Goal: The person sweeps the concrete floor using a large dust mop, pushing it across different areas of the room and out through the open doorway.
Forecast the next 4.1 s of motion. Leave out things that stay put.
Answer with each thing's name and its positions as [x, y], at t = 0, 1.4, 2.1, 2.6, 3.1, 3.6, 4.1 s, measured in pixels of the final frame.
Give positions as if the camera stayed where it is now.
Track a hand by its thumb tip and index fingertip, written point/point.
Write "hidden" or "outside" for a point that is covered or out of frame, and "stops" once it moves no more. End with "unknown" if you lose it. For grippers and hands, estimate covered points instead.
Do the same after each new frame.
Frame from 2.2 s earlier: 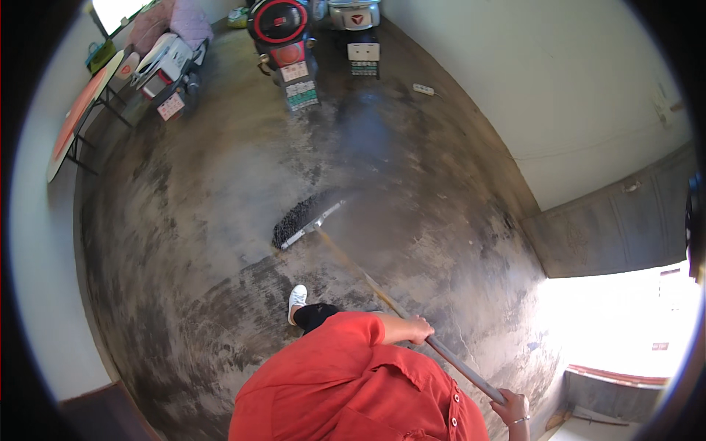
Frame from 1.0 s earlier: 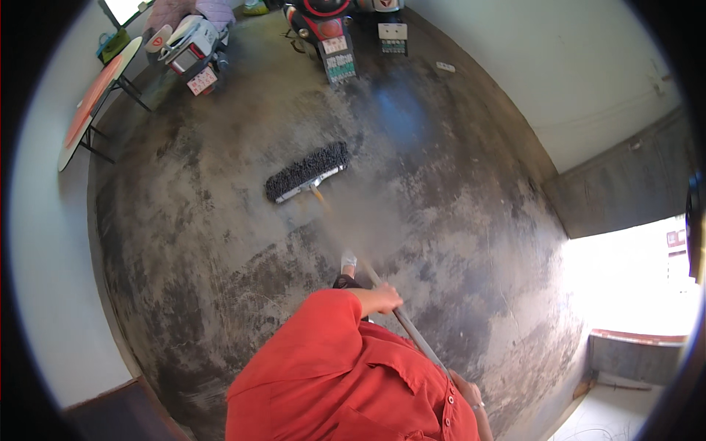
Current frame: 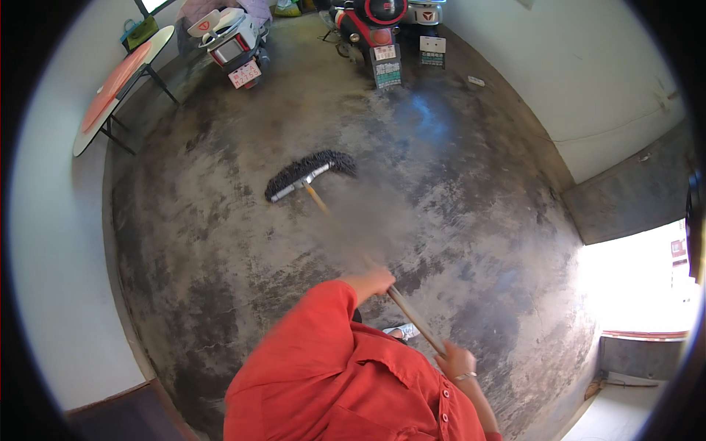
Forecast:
dust mop with wooden handle: [347, 235] [317, 281] [305, 145] [320, 75] [309, 51] [296, 30] [293, 23]
left hand: [383, 291]/[386, 287] [339, 380]/[344, 378] [309, 214]/[312, 207] [243, 226]/[241, 229] [268, 196]/[265, 196] [258, 146]/[256, 152] [228, 143]/[226, 149]
right hand: [437, 357]/[445, 344] [376, 422]/[381, 416] [329, 236]/[333, 240] [345, 134]/[348, 136] [327, 91]/[329, 92] [311, 56]/[313, 56] [297, 50]/[299, 50]

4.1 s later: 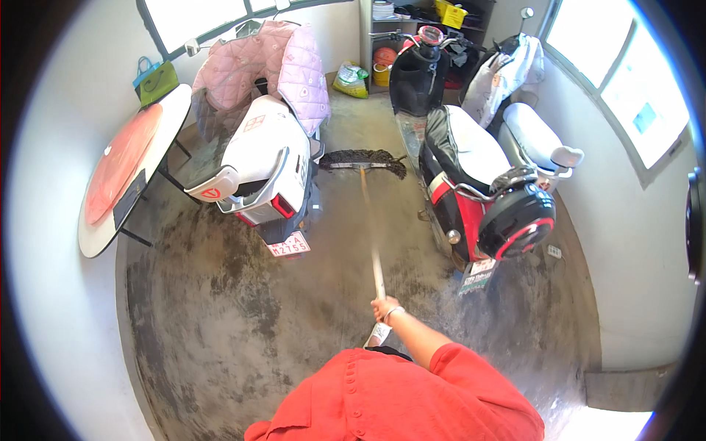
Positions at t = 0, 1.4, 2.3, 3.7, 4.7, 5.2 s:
dust mop with wooden handle: [371, 220] [318, 336] [257, 388] outside [416, 305] [410, 359]
left hand: [277, 404]/[274, 401] [290, 376]/[296, 369] [271, 425]/[275, 425] outside [393, 345]/[406, 338] [388, 371]/[400, 369]
right hand: [374, 302]/[377, 302] outside/[322, 433] outside outside [391, 390]/[403, 385] outside

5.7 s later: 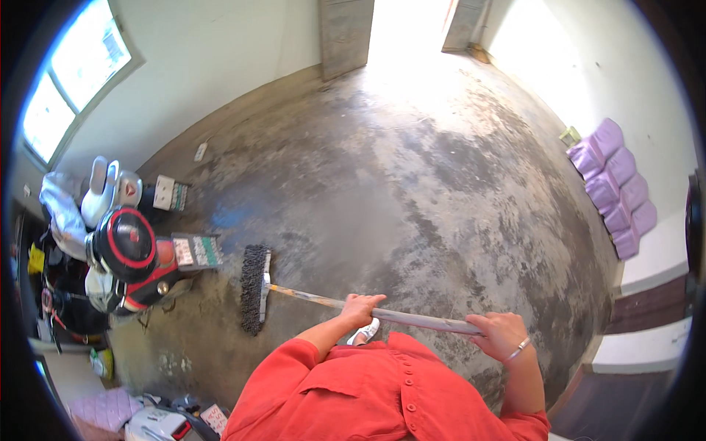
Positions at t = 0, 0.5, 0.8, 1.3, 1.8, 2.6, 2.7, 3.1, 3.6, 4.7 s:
dust mop with wooden handle: [336, 304] [441, 285] [434, 260] [440, 203] [449, 148] [458, 107] [456, 102] [458, 95] [476, 86] [522, 104]
left hand: [369, 315]/[382, 298] [445, 323]/[455, 318] [431, 325]/[438, 319] [321, 231]/[319, 226] [347, 201]/[343, 201] [371, 133]/[370, 135] [368, 127]/[365, 129] [408, 94]/[406, 96] [453, 110]/[452, 112] [511, 125]/[511, 127]
right hand: [474, 339]/[473, 322] [495, 404]/[505, 389] [444, 401]/[449, 395] [425, 300]/[431, 299] [439, 209]/[441, 210] [447, 143]/[448, 145] [444, 136]/[444, 139] [451, 125]/[451, 127] [475, 110]/[474, 113] [554, 125]/[552, 125]

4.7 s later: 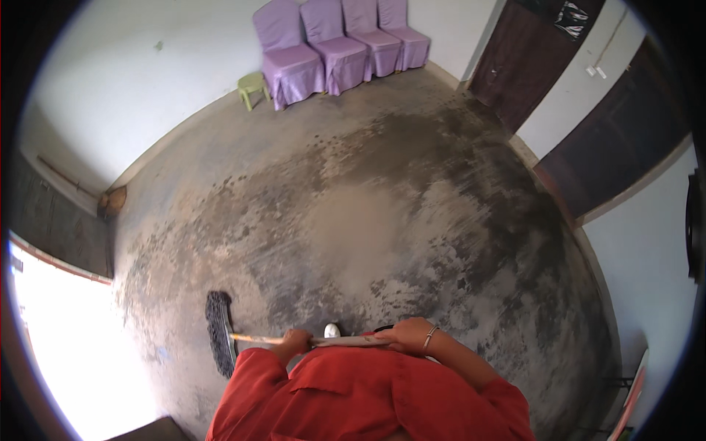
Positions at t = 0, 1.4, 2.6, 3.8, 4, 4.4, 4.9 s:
dust mop with wooden handle: [276, 341] [399, 136] [484, 87] [480, 63] [468, 57] [444, 54] [449, 57]
left hand: [309, 348]/[308, 341] [403, 168]/[399, 169] [490, 111]/[490, 111] [490, 80]/[490, 79] [477, 74]/[476, 73] [452, 71]/[450, 70] [460, 71]/[457, 70]
right hand: [388, 346]/[375, 336] [468, 115]/[466, 115] [536, 91]/[534, 89] [524, 67]/[523, 68] [510, 59]/[508, 59] [484, 52]/[480, 51] [489, 50]/[484, 49]

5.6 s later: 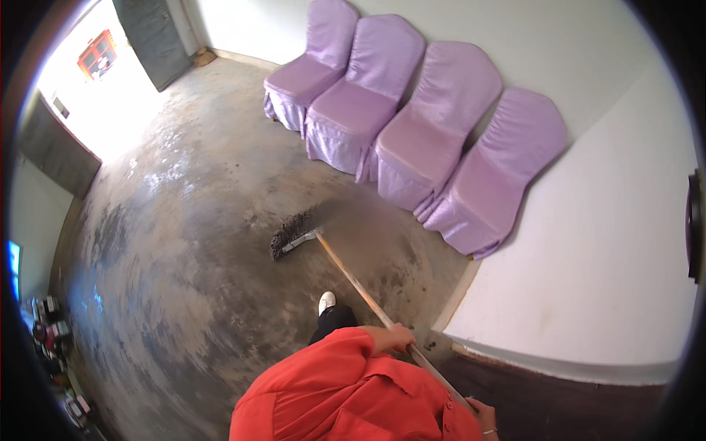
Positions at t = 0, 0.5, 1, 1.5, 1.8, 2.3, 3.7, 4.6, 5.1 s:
dust mop with wooden handle: [361, 290] [294, 201] [253, 153] [236, 111] [224, 96] [205, 83] [175, 63] [162, 58] [165, 59]
left hand: [398, 352]/[404, 347] [346, 253]/[349, 244] [292, 189]/[299, 198] [259, 145]/[262, 149] [215, 209]/[218, 214] [181, 126]/[183, 128] [145, 12]/[144, 13] [148, 47]/[148, 48] [159, 50]/[158, 53]
right hand: [462, 408]/[467, 397] [376, 275]/[382, 266] [298, 200]/[302, 198] [271, 140]/[272, 141] [247, 117]/[252, 118] [227, 95]/[232, 96] [189, 64]/[194, 65] [174, 56]/[177, 57] [182, 57]/[185, 57]

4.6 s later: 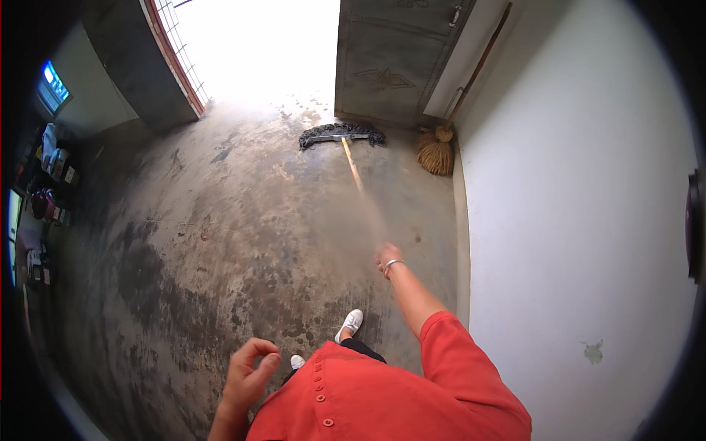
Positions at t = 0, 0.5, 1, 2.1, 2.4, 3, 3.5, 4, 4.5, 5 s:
dust mop with wooden handle: [360, 185] [365, 192] [371, 305] outside outside [434, 345] [427, 261] [392, 179] [327, 113] [297, 79]
left hand: [276, 359]/[276, 354] [315, 373]/[309, 360] [310, 415]/[310, 404] outside outside [429, 388]/[433, 386] [444, 318]/[445, 317] [417, 240]/[416, 232] [286, 232]/[282, 234] [276, 158]/[275, 161]
right hand: [378, 249]/[384, 243] [388, 270]/[396, 262] [395, 394]/[404, 381] outside outside [434, 439]/[438, 431] [468, 361]/[471, 350] [459, 247]/[459, 238] [383, 159]/[383, 159] [334, 112]/[335, 112]

